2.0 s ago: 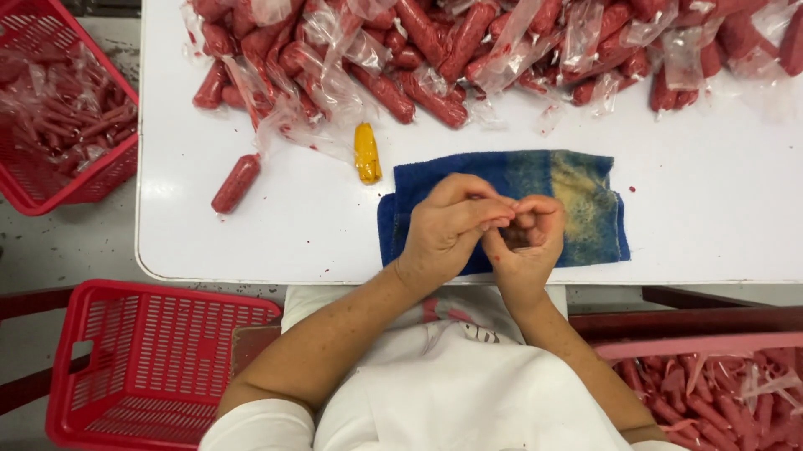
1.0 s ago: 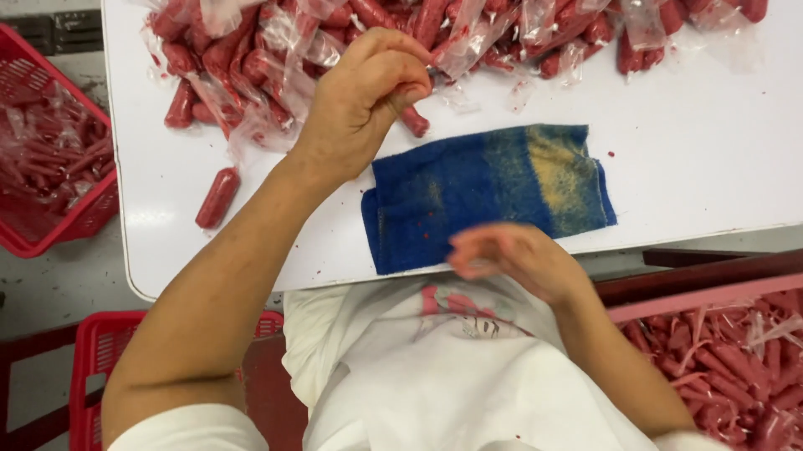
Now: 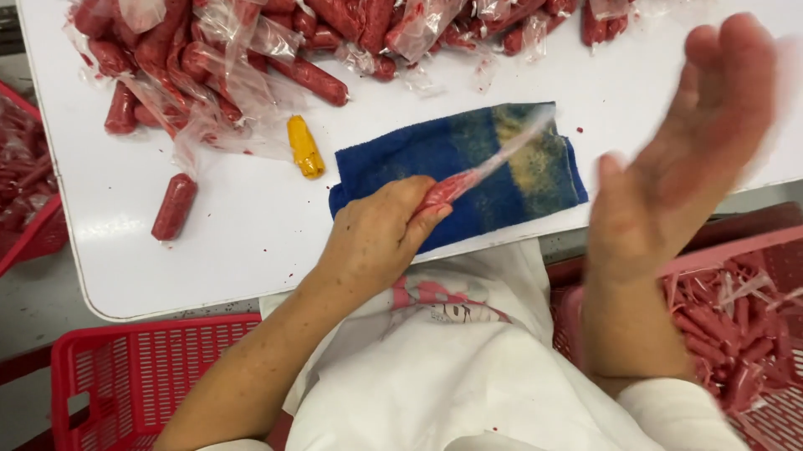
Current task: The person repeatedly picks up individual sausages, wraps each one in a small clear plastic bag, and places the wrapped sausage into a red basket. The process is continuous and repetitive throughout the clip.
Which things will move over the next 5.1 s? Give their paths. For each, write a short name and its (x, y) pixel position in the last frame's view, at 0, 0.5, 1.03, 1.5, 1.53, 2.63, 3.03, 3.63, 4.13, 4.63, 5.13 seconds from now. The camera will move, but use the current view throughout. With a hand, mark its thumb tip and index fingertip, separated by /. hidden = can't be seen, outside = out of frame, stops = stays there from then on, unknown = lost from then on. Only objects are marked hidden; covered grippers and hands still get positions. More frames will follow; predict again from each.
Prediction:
red sausage in clear plastic: (433, 198) (432, 226) (372, 230) (312, 292) (308, 277) (409, 302) (419, 226) (414, 196) (506, 245) hidden hidden
red sausage in clear plastic: (375, 21) (375, 21) (375, 21) (375, 21) (375, 21) (375, 21) (375, 21) (375, 21) (375, 21) (381, 77) (412, 117)
red sausage in clear plastic: hidden hidden hidden hidden hidden hidden hidden hidden hidden (351, 87) (428, 179)
left hand: (447, 212)/(434, 199) (458, 245)/(445, 216) (421, 269)/(417, 141) (344, 283)/(348, 279) (342, 273)/(338, 267) (386, 261)/(396, 257) (423, 219)/(409, 226) (419, 210)/(369, 164) (429, 55)/(436, 38) (401, 99)/(384, 74) (428, 128)/(424, 40)
right hand: (577, 161)/(623, 108) (465, 210)/(457, 219) (400, 228)/(405, 219) outside outside (451, 296)/(445, 298) (433, 228)/(430, 235) (417, 196)/(437, 173) (488, 224)/(467, 219) (468, 243)/(453, 191) (414, 98)/(407, 124)

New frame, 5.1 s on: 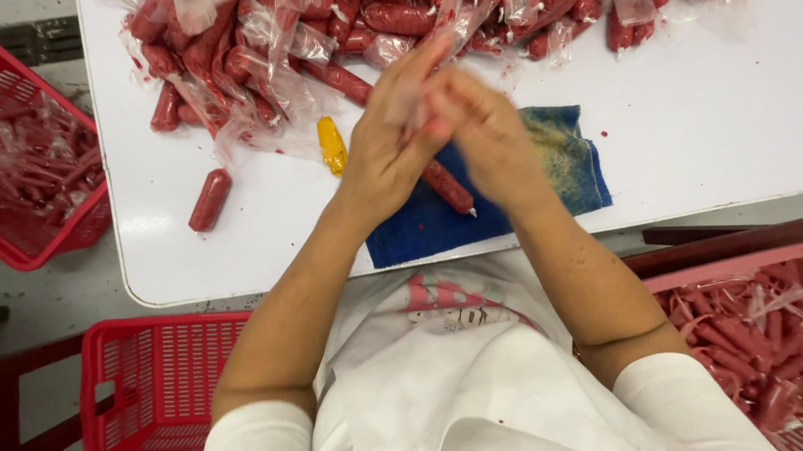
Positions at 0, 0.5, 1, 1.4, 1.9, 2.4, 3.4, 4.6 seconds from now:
red sausage in clear plastic: (429, 110) (551, 195) (513, 258) (524, 159) (503, 188) (542, 179) (789, 291) hidden
red sausage in clear plastic: (444, 184) (444, 184) (444, 184) (444, 184) (444, 184) (444, 184) (411, 180) (406, 223)
left hand: (445, 124)/(441, 44) (551, 175)/(564, 198) (498, 237)/(500, 252) (537, 196)/(531, 204) (534, 232)/(498, 186) (533, 162)/(540, 161) (434, 107)/(429, 106) (451, 232)/(419, 237)
right hand: (431, 97)/(424, 122) (563, 160)/(517, 159) (556, 269)/(539, 278) (558, 169)/(557, 172) (517, 206)/(498, 193) (515, 166)/(537, 154) (711, 264)/(763, 238) (471, 189)/(470, 205)

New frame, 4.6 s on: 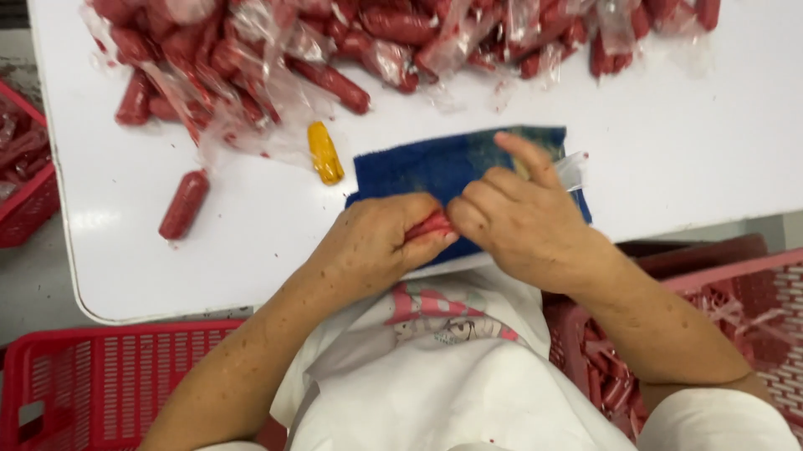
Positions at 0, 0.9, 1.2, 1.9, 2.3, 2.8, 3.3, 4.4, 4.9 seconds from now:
red sausage in clear plastic: (427, 227) (240, 278) (257, 316) (374, 293) (450, 335) (450, 262) (455, 248) hidden hidden
left hand: (451, 237)/(418, 241) (342, 273)/(349, 206) (326, 303)/(332, 285) (292, 273)/(382, 250) (420, 314)/(406, 313) (453, 249)/(441, 277) (478, 288)/(452, 258) (559, 24)/(539, 80) (501, 160)/(442, 198)
right hand: (477, 195)/(473, 211) outside outside (423, 239)/(414, 234) (471, 335)/(461, 338) (466, 265)/(461, 269) (453, 256)/(449, 243) (613, 211)/(598, 172) (552, 226)/(545, 248)

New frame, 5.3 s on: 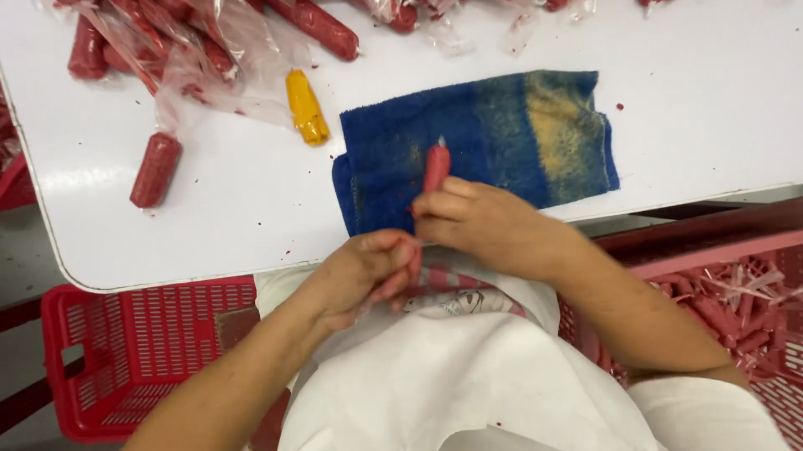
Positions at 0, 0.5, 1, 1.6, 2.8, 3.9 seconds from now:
red sausage in clear plastic: (435, 175) (428, 226) (452, 172) (461, 154) hidden hidden
red sausage in clear plastic: hidden hidden hidden hidden outside (451, 183)
left hand: (413, 246)/(423, 258) (454, 238)/(456, 226) (453, 149)/(434, 185) (481, 192)/(462, 163) outside (473, 199)/(457, 189)
right hand: (430, 241)/(420, 234) (482, 208)/(483, 207) (466, 183)/(460, 185) (454, 146)/(458, 138) (628, 75)/outside (517, 150)/(492, 158)

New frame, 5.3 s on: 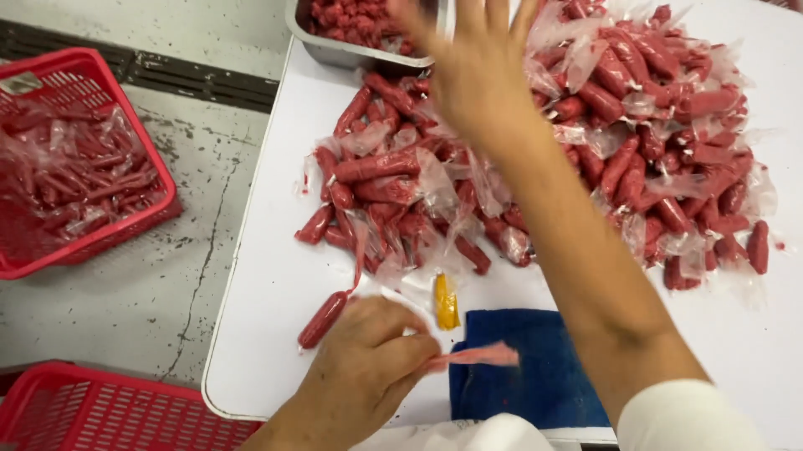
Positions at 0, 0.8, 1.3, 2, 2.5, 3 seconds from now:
red sausage in clear plastic: (417, 363) (488, 298) (500, 331) (504, 326) (520, 320) hidden
left hand: (444, 362)/(434, 350) (460, 353)/(468, 372) (505, 336)/(510, 341) (521, 356)/(501, 321) (513, 310)/(514, 299) (556, 133)/(595, 127)
right hand: (460, 62)/outside (458, 334)/(441, 326) (546, 319)/(546, 331) (512, 336)/(498, 326) (493, 309)/(518, 299) outside

